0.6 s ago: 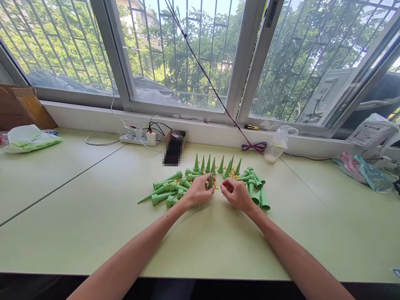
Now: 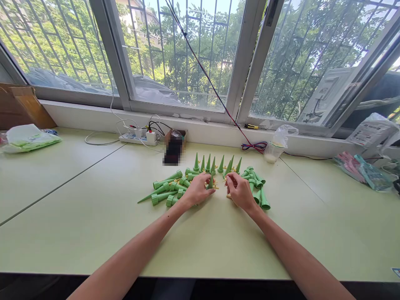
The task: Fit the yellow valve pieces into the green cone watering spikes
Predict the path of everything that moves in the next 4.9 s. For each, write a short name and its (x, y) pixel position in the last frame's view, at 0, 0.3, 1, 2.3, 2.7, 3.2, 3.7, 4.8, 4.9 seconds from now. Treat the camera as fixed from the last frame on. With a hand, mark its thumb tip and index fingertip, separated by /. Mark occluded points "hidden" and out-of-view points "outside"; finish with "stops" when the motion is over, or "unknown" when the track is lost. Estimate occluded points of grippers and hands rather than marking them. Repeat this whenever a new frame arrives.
left hand: (215, 190)/(214, 185) (215, 189)/(213, 189) (218, 185)/(213, 187) (220, 178)/(209, 186) stops
right hand: (227, 178)/(225, 181) (227, 177)/(224, 181) (227, 177)/(225, 182) (221, 182)/(221, 182) (221, 183)/(221, 183) (220, 183)/(221, 185) (221, 182)/(222, 189) (219, 185)/(218, 185) (220, 184)/(219, 186)

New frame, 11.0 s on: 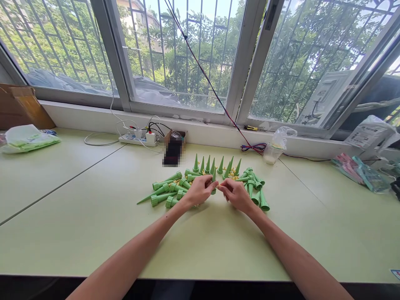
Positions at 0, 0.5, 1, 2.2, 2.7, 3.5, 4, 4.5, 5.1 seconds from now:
left hand: (218, 182)/(207, 187) (217, 181)/(206, 186) (215, 189)/(211, 189) (214, 188)/(218, 187) (217, 187)/(218, 185) (214, 191)/(218, 188) (211, 192)/(218, 188) (211, 191)/(218, 186) (218, 186)/(217, 185)

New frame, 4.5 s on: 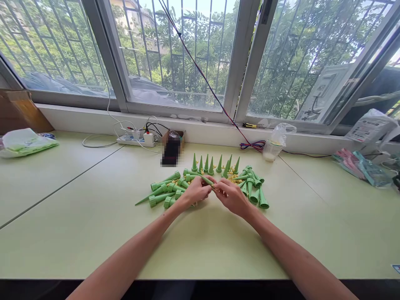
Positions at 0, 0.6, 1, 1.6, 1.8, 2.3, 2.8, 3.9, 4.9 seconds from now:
green cone watering spike: (208, 181) (211, 179) (212, 181) (212, 183) (212, 183) (212, 183) (212, 183) (211, 181) (217, 190)
left hand: (210, 190)/(217, 185) (216, 185)/(216, 184) (216, 186)/(215, 186) (216, 188)/(216, 189) (215, 188)/(216, 189) (215, 188)/(214, 189) (215, 188)/(216, 188) (216, 185)/(216, 185) (220, 194)/(218, 198)
right hand: (216, 189)/(213, 192) (219, 184)/(218, 185) (219, 186)/(219, 189) (219, 187)/(220, 192) (219, 187)/(221, 193) (219, 187)/(221, 193) (219, 187)/(222, 193) (219, 183)/(219, 186) (217, 185)/(218, 188)

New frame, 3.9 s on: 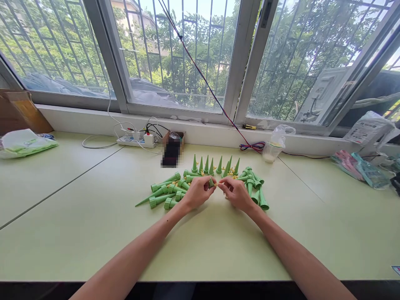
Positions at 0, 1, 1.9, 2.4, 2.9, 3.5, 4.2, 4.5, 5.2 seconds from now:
green cone watering spike: (211, 182) (217, 191) (223, 182) (222, 173) (219, 172) (218, 172) stops
green cone watering spike: (191, 179) (191, 179) (191, 179) (191, 179) (191, 179) (191, 179) (184, 181) (185, 180) (226, 176)
left hand: (216, 186)/(216, 186) (220, 196)/(218, 199) (221, 197)/(218, 201) (225, 206)/(223, 211) (227, 208)/(225, 211) (227, 208)/(225, 212) (233, 219)/(218, 222) (231, 216)/(221, 222) (223, 199)/(228, 202)
right hand: (219, 184)/(219, 187) (217, 186)/(218, 189) (229, 176)/(227, 178) (222, 166)/(220, 167) (221, 166)/(220, 168) (220, 163)/(220, 161) (187, 182)/(185, 176) (189, 183)/(188, 180) (226, 177)/(226, 171)

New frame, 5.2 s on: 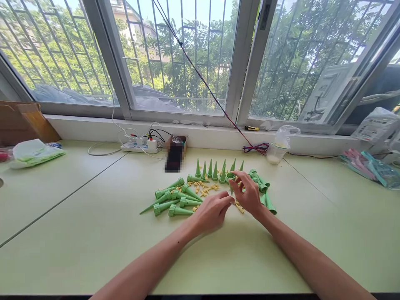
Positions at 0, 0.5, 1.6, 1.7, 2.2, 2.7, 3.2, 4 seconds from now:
green cone watering spike: (231, 181) (224, 182) (208, 173) (208, 172) (205, 170) (202, 168) (202, 168) (207, 169)
left hand: (228, 204)/(234, 207) (216, 176)/(219, 181) (214, 180)/(206, 167) (214, 181)/(207, 167) (212, 178)/(200, 161) (211, 175)/(194, 158) (211, 174)/(203, 163) (215, 178)/(212, 175)
right hand: (231, 181)/(230, 175) (224, 187)/(224, 178) (219, 194)/(213, 190) (220, 193)/(214, 191) (221, 193)/(214, 185) (217, 196)/(210, 184) (214, 199)/(205, 196) (216, 199)/(210, 200)

